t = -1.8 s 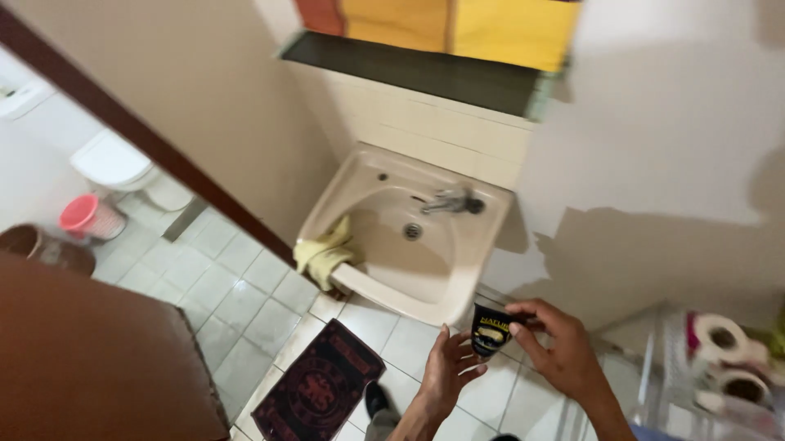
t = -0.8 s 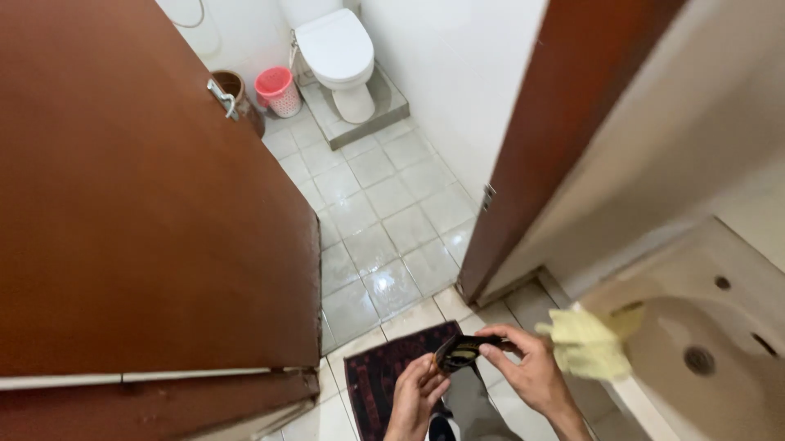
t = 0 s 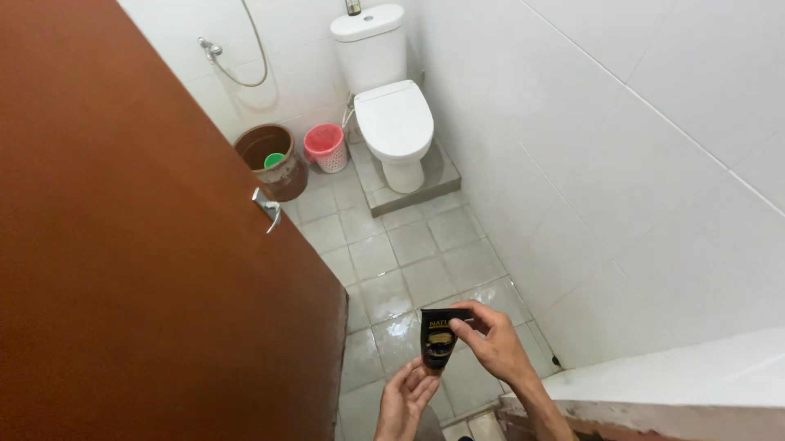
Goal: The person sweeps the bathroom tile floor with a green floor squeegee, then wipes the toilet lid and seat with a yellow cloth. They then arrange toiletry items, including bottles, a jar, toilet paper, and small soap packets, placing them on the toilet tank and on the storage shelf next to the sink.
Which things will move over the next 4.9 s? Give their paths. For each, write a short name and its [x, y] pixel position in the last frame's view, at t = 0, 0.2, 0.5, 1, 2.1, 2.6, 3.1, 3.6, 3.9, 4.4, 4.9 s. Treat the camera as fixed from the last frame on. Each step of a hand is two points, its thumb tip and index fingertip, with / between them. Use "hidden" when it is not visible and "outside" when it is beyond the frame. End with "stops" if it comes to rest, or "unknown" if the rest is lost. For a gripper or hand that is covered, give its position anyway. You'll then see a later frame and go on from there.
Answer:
black squeeze tube: [440, 338] [430, 285] [410, 204] [388, 136] [338, 8] [340, 2] [344, 11] stops
left hand: [407, 367]/[421, 361] [391, 307]/[408, 309] [384, 224]/[395, 227] [362, 154]/[374, 159] [336, 23]/[340, 28] [336, 14]/[338, 10] [342, 17]/[339, 13] [342, 14]/[340, 13] [343, 20]/[341, 18] [341, 23]/[335, 21] [346, 123]/[349, 126]
right hand: [452, 324]/[448, 312] [444, 265]/[441, 256] [418, 177]/[417, 174] [393, 121]/[393, 122] outside outside [360, 1]/[366, 2] [354, 13]/[362, 7] [352, 14]/[361, 7] [359, 18]/[370, 11] [382, 102]/[386, 108]

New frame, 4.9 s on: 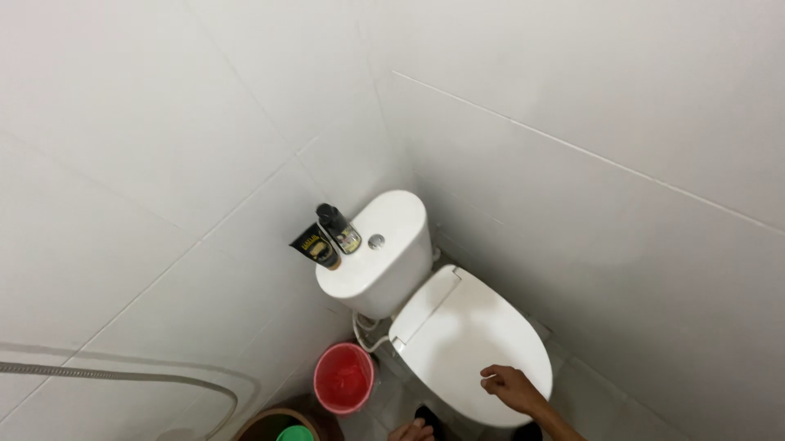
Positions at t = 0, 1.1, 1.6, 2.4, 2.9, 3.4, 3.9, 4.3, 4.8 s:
right hand: [480, 380]/[480, 373] outside outside outside unknown

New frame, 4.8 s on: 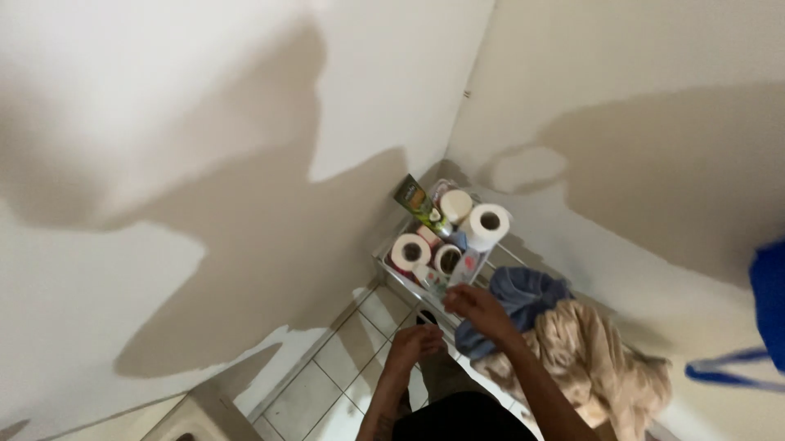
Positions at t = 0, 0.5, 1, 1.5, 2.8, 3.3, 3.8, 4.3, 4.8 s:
white round jar: [455, 206] [449, 209] [454, 205] [458, 220] outside outside outside outside outside
left hand: [427, 327]/[438, 332] [417, 291]/[428, 293] [418, 295]/[429, 298] [418, 269]/[434, 275] outside outside outside outside outside
right hand: [452, 300]/[446, 296] [453, 219]/[450, 192] [457, 222]/[454, 188] [454, 242]/[455, 201] outside/[400, 438] outside outside outside outside

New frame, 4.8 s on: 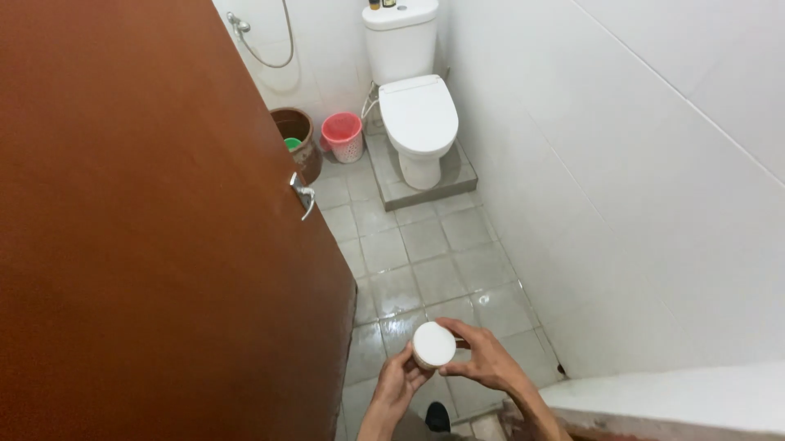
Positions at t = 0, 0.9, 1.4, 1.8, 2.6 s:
white round jar: [433, 345] [416, 123] [412, 63] [413, 18] outside
left hand: [407, 345]/[426, 345] [400, 126]/[414, 132] [398, 70]/[408, 79] [401, 27]/[411, 34] outside/[407, 6]
right hand: [439, 378]/[435, 324] [408, 123]/[426, 105] [403, 63]/[420, 52] [405, 12]/[419, 2] outside

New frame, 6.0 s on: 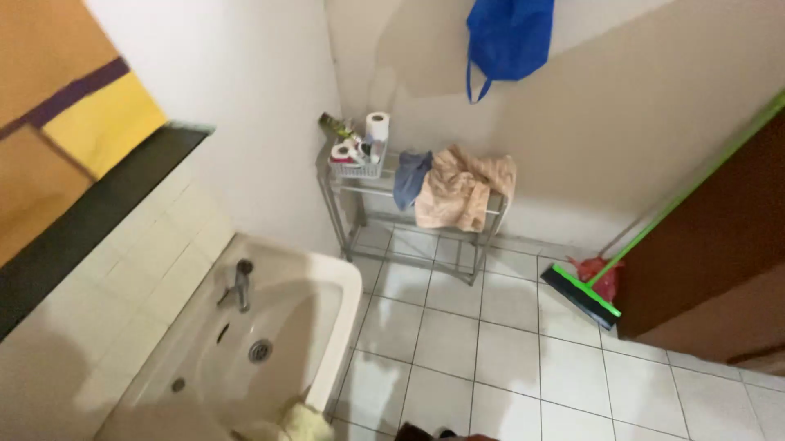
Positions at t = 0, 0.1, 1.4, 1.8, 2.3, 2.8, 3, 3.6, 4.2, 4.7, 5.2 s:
toilet paper roll in pink wrapper: [342, 154] [342, 154] [342, 154] [339, 147] [340, 147] [338, 139] [336, 127] [336, 155] [340, 188] [351, 254] [410, 365]
left hand: [465, 389]/[477, 394] [470, 359]/[482, 362] [368, 170]/[380, 174] [352, 152]/[363, 154] [347, 153]/[358, 155] [346, 153]/[356, 156] [344, 150]/[354, 154] [323, 134]/[326, 138] [338, 153]/[329, 172] [363, 224]/[344, 241] [447, 348]/[421, 376]
right hand: [470, 397]/[462, 398] [472, 376]/[466, 379] [366, 150]/[366, 156] [334, 119]/[334, 120] [334, 128]/[325, 118] [334, 119]/[323, 111] [331, 105]/[321, 96] [333, 116]/[322, 109] [332, 138]/[330, 144] [336, 205]/[328, 215] [387, 337]/[394, 361]

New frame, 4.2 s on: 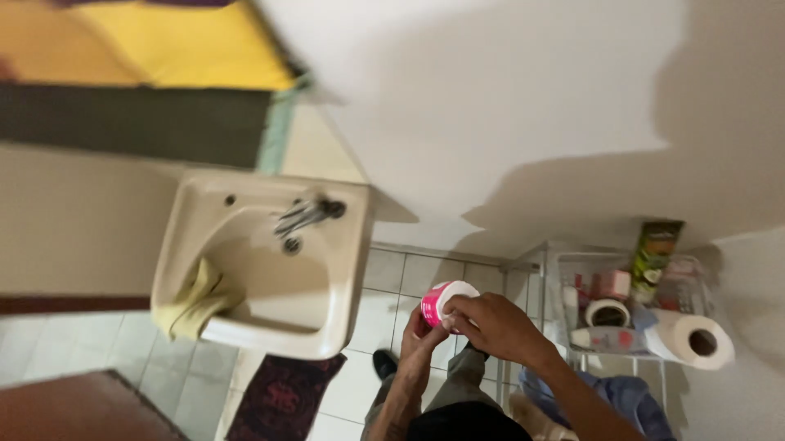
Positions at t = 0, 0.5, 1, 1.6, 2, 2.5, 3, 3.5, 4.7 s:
toilet paper roll in pink wrapper: [449, 305] [284, 380] outside outside outside outside outside outside outside
left hand: [449, 321]/[439, 299] [264, 405]/[279, 364] outside outside outside outside outside outside outside
right hand: [450, 319]/[449, 313] [287, 363]/[287, 346] [152, 438]/[158, 435] outside outside outside outside outside outside

